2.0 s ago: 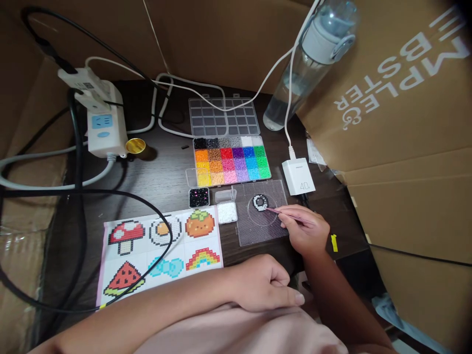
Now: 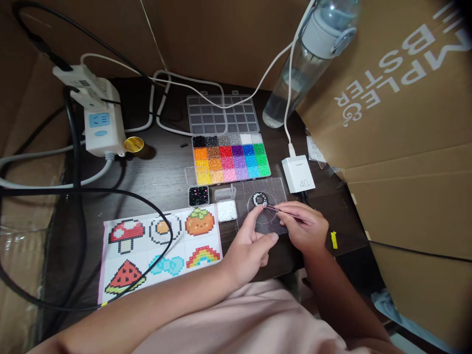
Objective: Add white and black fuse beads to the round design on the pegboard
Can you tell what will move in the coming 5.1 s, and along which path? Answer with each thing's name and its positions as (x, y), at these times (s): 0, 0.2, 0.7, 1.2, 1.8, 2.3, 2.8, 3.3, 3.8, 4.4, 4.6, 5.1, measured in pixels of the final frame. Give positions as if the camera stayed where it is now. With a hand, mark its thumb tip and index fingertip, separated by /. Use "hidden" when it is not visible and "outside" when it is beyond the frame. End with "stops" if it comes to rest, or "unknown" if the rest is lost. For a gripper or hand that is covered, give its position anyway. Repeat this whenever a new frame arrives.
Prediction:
pink tweezers: (288, 213) (288, 214) (289, 215) (289, 215) (289, 215) (292, 214) (291, 213) (289, 213) (290, 213) (292, 212) (302, 216) (291, 212)
left hand: (277, 233)/(264, 207) (281, 236)/(262, 204) (279, 235)/(265, 204) (279, 235)/(265, 205) (275, 233)/(266, 204) (273, 231)/(267, 204) (280, 237)/(269, 237) (286, 243)/(272, 245) (286, 243)/(273, 246) (296, 257)/(282, 260) (309, 288)/(283, 288) (308, 297)/(275, 293)
right hand: (280, 212)/(275, 211) (280, 213)/(275, 210) (280, 212)/(275, 211) (280, 213)/(277, 212) (280, 212)/(276, 212) (283, 212)/(280, 211) (282, 210)/(277, 213) (281, 209)/(275, 211) (282, 211)/(276, 211) (284, 212)/(282, 209) (286, 215)/(285, 209) (282, 208)/(278, 209)

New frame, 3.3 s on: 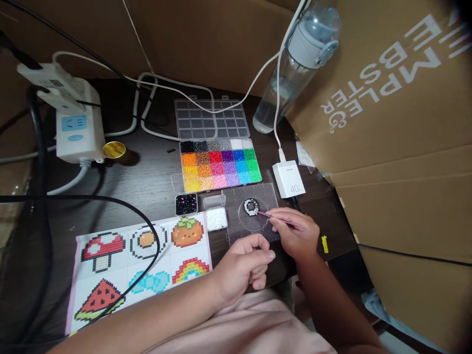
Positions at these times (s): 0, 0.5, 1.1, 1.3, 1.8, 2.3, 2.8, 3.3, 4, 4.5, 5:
pink tweezers: (281, 220) (281, 220) (283, 219) (293, 224) (283, 220) (282, 220) (259, 236) (249, 235) (249, 233) (291, 218) (282, 222)
left hand: (278, 253)/(264, 256) (277, 254)/(265, 256) (288, 269)/(275, 271) (302, 302)/(276, 302) (301, 311)/(268, 308) (300, 308)/(269, 307) (309, 328)/(268, 316) (308, 324)/(268, 328) (309, 334)/(263, 323) (306, 328)/(261, 315) (307, 329)/(262, 314)
right hand: (273, 217)/(267, 218) (273, 218)/(268, 219) (276, 220)/(273, 217) (277, 223)/(277, 218) (273, 215)/(270, 216) (272, 216)/(268, 216) (250, 235)/(245, 232) (238, 234)/(231, 235) (238, 232)/(231, 233) (281, 216)/(277, 214) (273, 218)/(269, 217)

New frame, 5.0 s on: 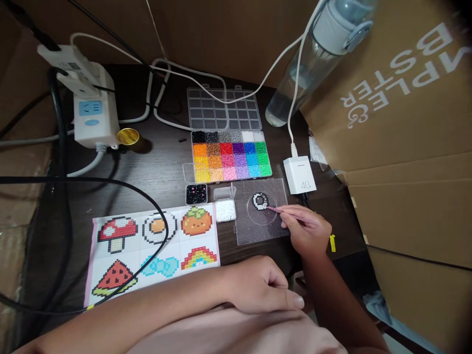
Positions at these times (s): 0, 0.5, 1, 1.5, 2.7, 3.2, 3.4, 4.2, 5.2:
pink tweezers: (291, 216) (290, 215) (290, 215) (290, 216) (293, 216) (314, 211) (305, 213) (300, 210) (299, 214)
left hand: (315, 321)/(268, 304) (315, 319)/(269, 305) (313, 318)/(267, 302) (285, 244)/(276, 218) (280, 239)/(271, 229) (314, 310)/(265, 295) (316, 321)/(266, 302) (313, 311)/(266, 298) (316, 314)/(267, 299)
right hand: (282, 212)/(278, 211) (281, 213)/(277, 211) (281, 212)/(276, 210) (281, 213)/(276, 211) (284, 213)/(280, 211) (304, 208)/(302, 205) (295, 211)/(295, 203) (292, 208)/(289, 205) (287, 209)/(283, 209)

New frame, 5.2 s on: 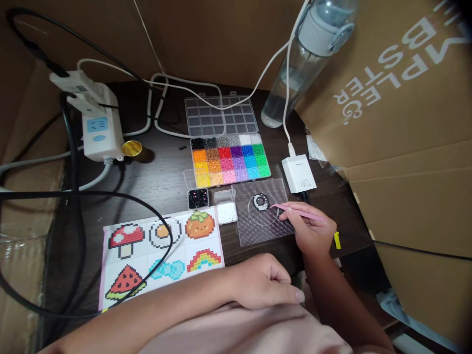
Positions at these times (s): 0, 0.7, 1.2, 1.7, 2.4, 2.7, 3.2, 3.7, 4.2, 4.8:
pink tweezers: (299, 212) (314, 207) (307, 208) (309, 210) hidden hidden (311, 226) (297, 226) (295, 219) (292, 220)
left hand: (318, 311)/(270, 297) (277, 304)/(265, 287) (279, 305)/(266, 287) (282, 314)/(267, 291) (286, 314)/(271, 289) (288, 315)/(272, 289) (277, 305)/(267, 287) (272, 299)/(266, 283) (272, 294)/(265, 277) (275, 300)/(267, 281)
right hand: (287, 208)/(283, 208) (309, 206)/(305, 200) (297, 204)/(296, 200) (300, 207)/(301, 203) unknown

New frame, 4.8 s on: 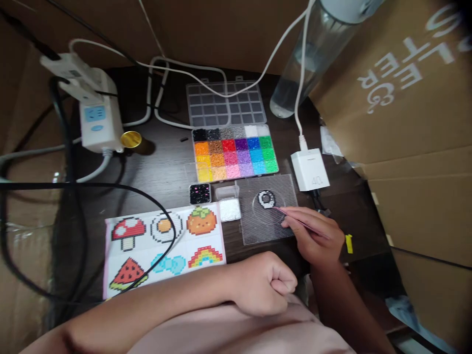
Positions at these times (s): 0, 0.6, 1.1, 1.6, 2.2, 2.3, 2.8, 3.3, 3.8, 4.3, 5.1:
left hand: (278, 304)/(269, 285) (293, 318)/(272, 292) (331, 338)/(273, 288) (321, 336)/(271, 288) unknown

